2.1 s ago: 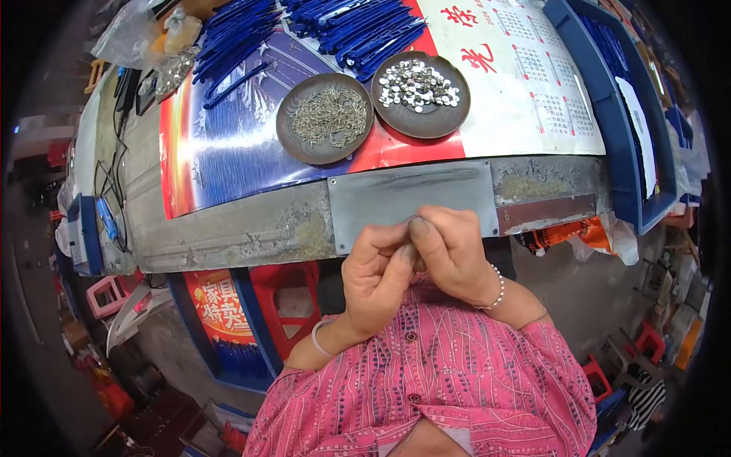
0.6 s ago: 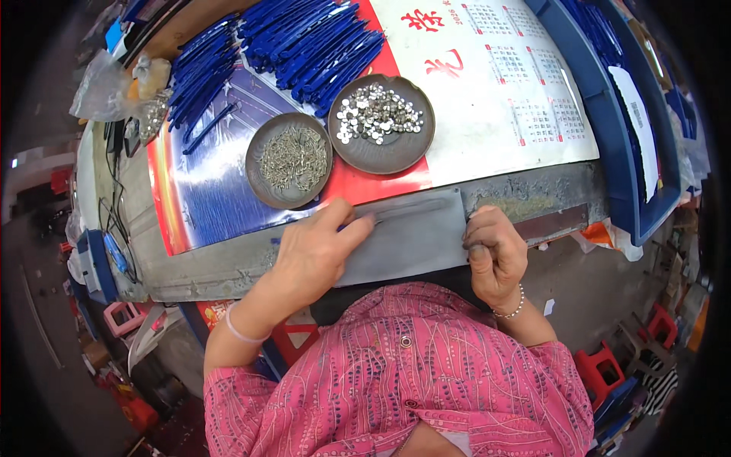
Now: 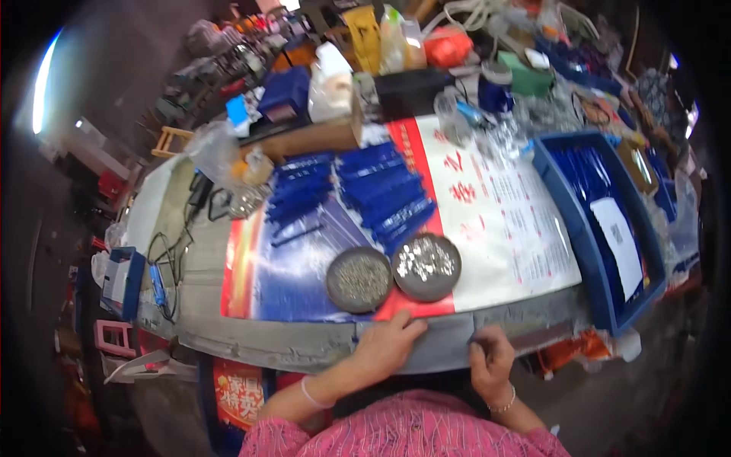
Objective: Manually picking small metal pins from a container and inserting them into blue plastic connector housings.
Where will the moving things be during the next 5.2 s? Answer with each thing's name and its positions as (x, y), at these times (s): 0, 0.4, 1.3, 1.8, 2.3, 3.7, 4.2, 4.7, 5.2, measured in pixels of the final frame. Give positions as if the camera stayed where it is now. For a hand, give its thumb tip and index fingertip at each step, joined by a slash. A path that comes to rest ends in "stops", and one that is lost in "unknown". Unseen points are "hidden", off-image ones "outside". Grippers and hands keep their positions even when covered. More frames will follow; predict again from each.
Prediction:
blue plastic stick housing: (383, 335) (423, 346) (409, 360) (404, 359) (405, 361) (398, 362) hidden hidden hidden
left hand: (414, 337)/(426, 327) (415, 359)/(421, 341) (401, 379)/(403, 365) (397, 375)/(396, 360) (399, 374)/(396, 363) (385, 380)/(382, 363) (249, 437)/(247, 435) (238, 429)/(236, 425) (311, 361)/(306, 353)
right hand: (472, 343)/(474, 341) (425, 341)/(432, 341) (401, 362)/(413, 359) (403, 364)/(411, 358) (404, 361)/(409, 357) (409, 339)/(403, 342) (348, 372)/(352, 371) (371, 377)/(372, 374) (433, 357)/(433, 355)

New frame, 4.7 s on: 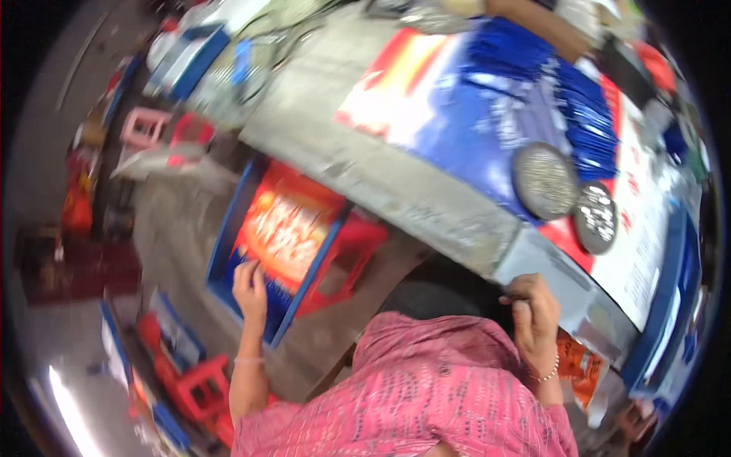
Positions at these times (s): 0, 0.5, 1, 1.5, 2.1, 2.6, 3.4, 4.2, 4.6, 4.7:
blue plastic stick housing: (493, 87) (493, 87) (493, 87) (511, 96) (508, 93) (480, 229) (499, 274) (499, 281) (492, 278) (492, 280)
small metal pin: hidden hidden hidden hidden hidden hidden (560, 195) (544, 286) hidden hidden
left hand: (261, 266)/(261, 259) (584, 269)/(596, 258) (594, 392)/(607, 383) (507, 102)/(522, 93) (506, 105)/(519, 90) (484, 241)/(496, 217) (497, 279)/(500, 269) (514, 302)/(530, 294) (510, 305)/(525, 294) (508, 306)/(524, 296)
right hand: (517, 300)/(516, 296) (559, 313)/(559, 311) (553, 305)/(557, 306) (545, 311)/(555, 310) (545, 306)/(554, 305) (558, 198)/(564, 185) (564, 193)/(563, 198) (544, 299)/(546, 298) (535, 310)/(546, 298) (533, 315)/(545, 302)

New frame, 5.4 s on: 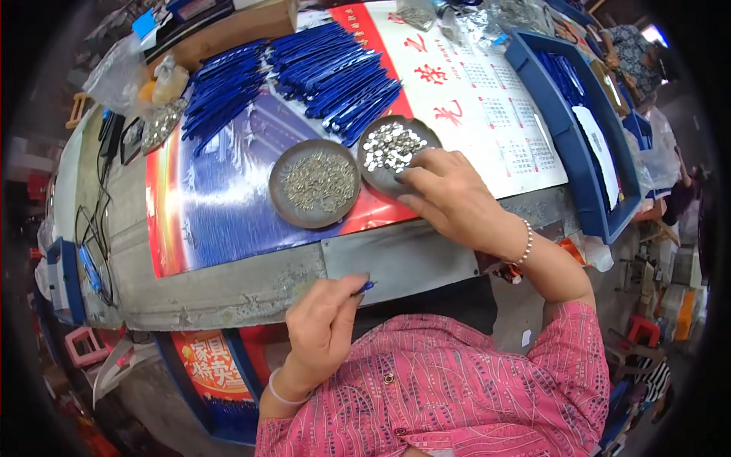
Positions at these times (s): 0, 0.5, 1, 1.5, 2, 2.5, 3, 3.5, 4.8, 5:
blue plastic stick housing: (364, 288) (354, 288) (364, 285) (355, 288) (403, 263) (400, 282) (383, 283) (408, 282) (413, 250) (397, 233)
left hand: (357, 298)/(364, 280) (352, 298)/(350, 280) (361, 295)/(360, 277) (355, 296)/(350, 279) (395, 281)/(392, 249) (396, 301)/(392, 275) (386, 306)/(368, 281) (405, 304)/(404, 286) (411, 248)/(418, 233) (424, 238)/(430, 228)
right hand: (409, 210)/(413, 189) (400, 207)/(408, 190) (408, 205)/(413, 185) (398, 202)/(396, 196) (413, 290)/(421, 277) (403, 290)/(408, 271) (401, 292)/(407, 275) (402, 290)/(414, 281) (497, 247)/(516, 214) (496, 236)/(500, 225)

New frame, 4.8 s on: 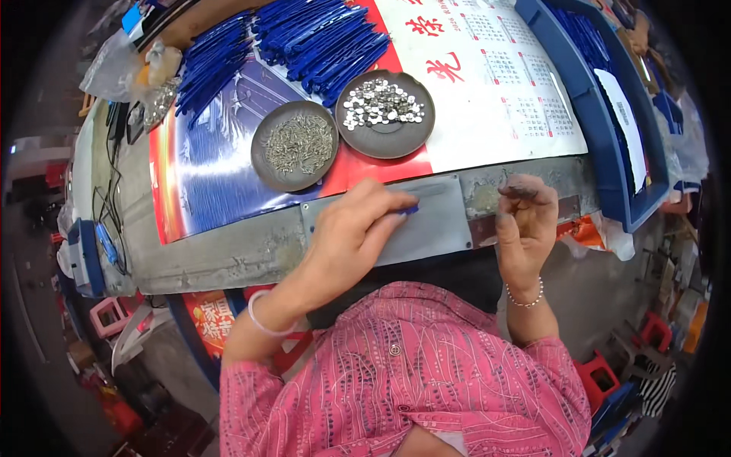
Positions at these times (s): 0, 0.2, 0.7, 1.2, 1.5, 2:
blue plastic stick housing: (394, 214) (380, 194) (337, 208) (392, 216) (391, 247) (384, 263)
small metal pin: hidden hidden hidden (406, 209) (406, 236) (398, 253)
left hand: (391, 211)/(400, 195) (411, 201)/(418, 190) (367, 220)/(384, 201) (375, 228)/(389, 211) (376, 256)/(386, 236) (376, 265)/(386, 251)
right hand: (492, 217)/(518, 181) (494, 205)/(501, 193) (487, 203)/(492, 201) (442, 241)/(445, 231) (417, 227)/(416, 221) (402, 241)/(411, 239)

